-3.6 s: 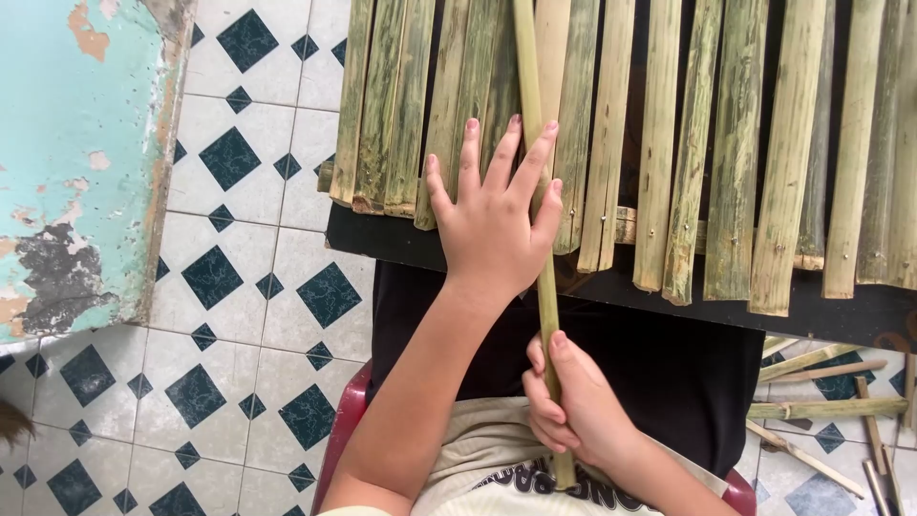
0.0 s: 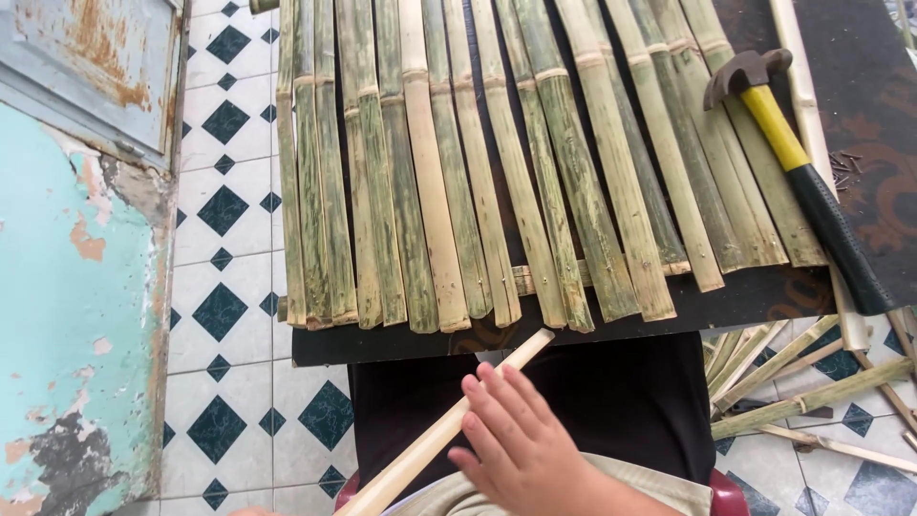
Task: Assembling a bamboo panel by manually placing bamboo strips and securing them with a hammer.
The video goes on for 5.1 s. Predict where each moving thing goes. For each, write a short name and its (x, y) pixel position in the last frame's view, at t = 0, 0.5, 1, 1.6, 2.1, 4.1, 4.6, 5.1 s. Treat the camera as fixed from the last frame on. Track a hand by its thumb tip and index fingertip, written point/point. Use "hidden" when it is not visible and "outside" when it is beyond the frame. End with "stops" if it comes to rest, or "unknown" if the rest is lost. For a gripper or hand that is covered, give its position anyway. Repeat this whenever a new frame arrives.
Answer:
long thin bamboo strip: (415, 456) (421, 504) (365, 467) (447, 472) (437, 467) (438, 434) (435, 435) (421, 445)
claw hammer with yellow and black handle: (795, 165) (795, 165) (795, 165) (795, 165) (795, 165) (795, 165) (799, 178) (775, 242)
right hand: (448, 458)/(463, 416) (500, 404)/(527, 417) (582, 374)/(630, 407) (538, 446)/(540, 450) unknown

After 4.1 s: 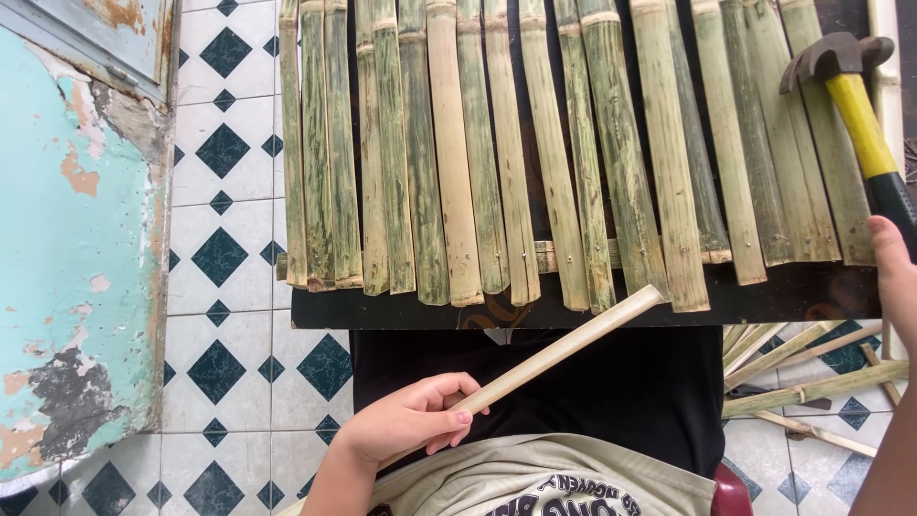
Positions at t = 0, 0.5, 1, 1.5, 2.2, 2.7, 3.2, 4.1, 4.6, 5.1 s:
long thin bamboo strip: (451, 416) (449, 418) (434, 427) (430, 413) (425, 359) (433, 351) (436, 353) (441, 355) (173, 486) (269, 414)
claw hammer with yellow and black handle: (878, 165) (877, 166) (856, 242) (816, 389) (677, 469) (719, 447) (716, 450) (679, 467) (657, 478) (641, 468)
left hand: (473, 413)/(482, 416) (477, 415)/(487, 421) (478, 424)/(479, 427) (494, 400)/(460, 386) (479, 335)/(456, 367) (480, 332)/(453, 358) (486, 333)/(457, 363) (455, 328)/(426, 379) outside outside
right hand: (876, 216)/(876, 221) (838, 204)/(878, 207) unknown

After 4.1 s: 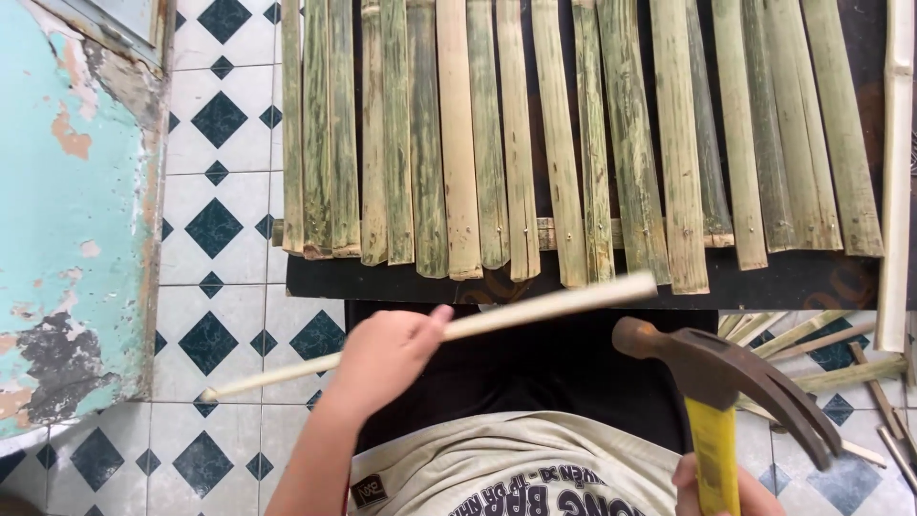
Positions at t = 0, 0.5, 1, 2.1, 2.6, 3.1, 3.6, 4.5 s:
long thin bamboo strip: (427, 337) (149, 459) (250, 390) (351, 313) (329, 310) (270, 322) (284, 329) (273, 330)
claw hammer with yellow and black handle: (664, 455) (641, 461) (633, 455) (700, 455) (680, 456) (630, 432) (630, 419) (609, 422)
left hand: (442, 310)/(411, 360) outside outside (219, 299)/(248, 312) (197, 309)/(233, 311) (134, 325)/(177, 324) (145, 328)/(183, 329) (147, 326)/(177, 333)

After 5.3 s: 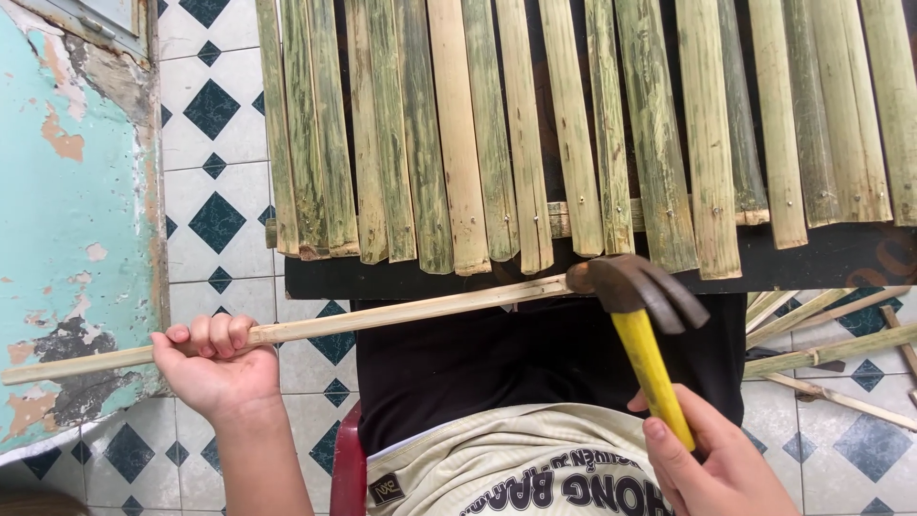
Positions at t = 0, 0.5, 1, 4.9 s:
left hand: (160, 335)/(188, 344) (167, 335)/(192, 347) (156, 344)/(183, 355) (372, 305)/(369, 346)
right hand: (645, 423)/(626, 417) (639, 438)/(623, 427) (648, 446)/(630, 428) unknown

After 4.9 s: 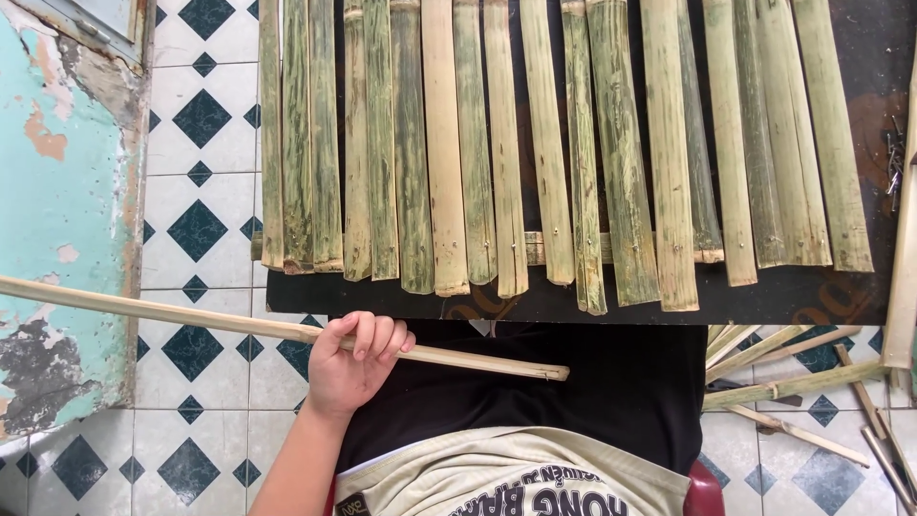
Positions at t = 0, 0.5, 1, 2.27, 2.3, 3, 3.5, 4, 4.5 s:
long thin bamboo strip: (272, 328) (262, 328) (253, 348) (494, 176) (495, 169) (532, 163) (532, 165) (523, 140) (523, 147)
left hand: (354, 318)/(348, 358) (353, 316)/(348, 355) (357, 332)/(350, 373) (504, 197)/(499, 159) (507, 201)/(494, 154) (546, 228)/(551, 185) (547, 226)/(551, 179) (537, 217)/(542, 170) (537, 222)/(536, 168)

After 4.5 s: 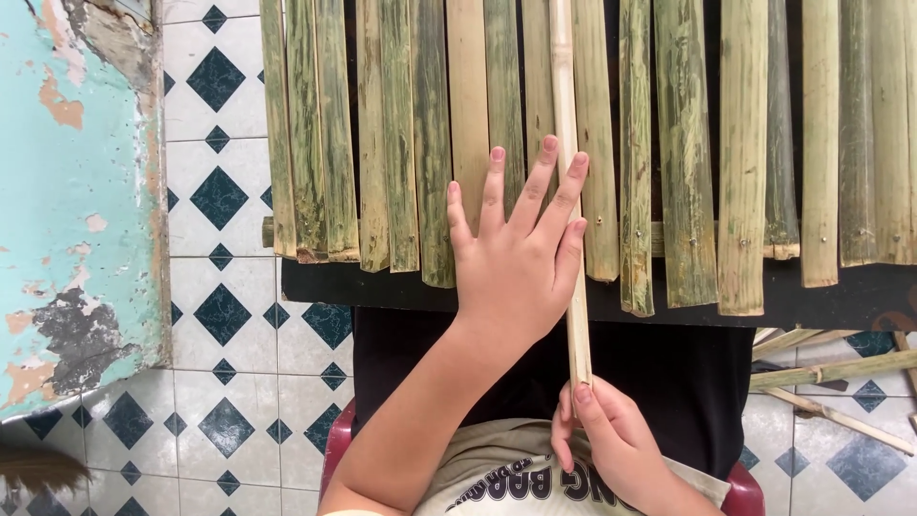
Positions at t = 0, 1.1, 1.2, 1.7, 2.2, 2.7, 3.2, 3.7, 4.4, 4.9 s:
long thin bamboo strip: (566, 129) (567, 130) (567, 131) (570, 132) (568, 135) (570, 139) (569, 140) (570, 144) (571, 154) (571, 155)
right hand: (575, 387)/(566, 424) (578, 389)/(562, 403) (578, 389)/(562, 403) (578, 390)/(562, 400) (579, 388)/(559, 399) (579, 386)/(556, 400) (580, 387)/(557, 400) (579, 387)/(553, 395) (581, 384)/(543, 390) (581, 383)/(542, 388)

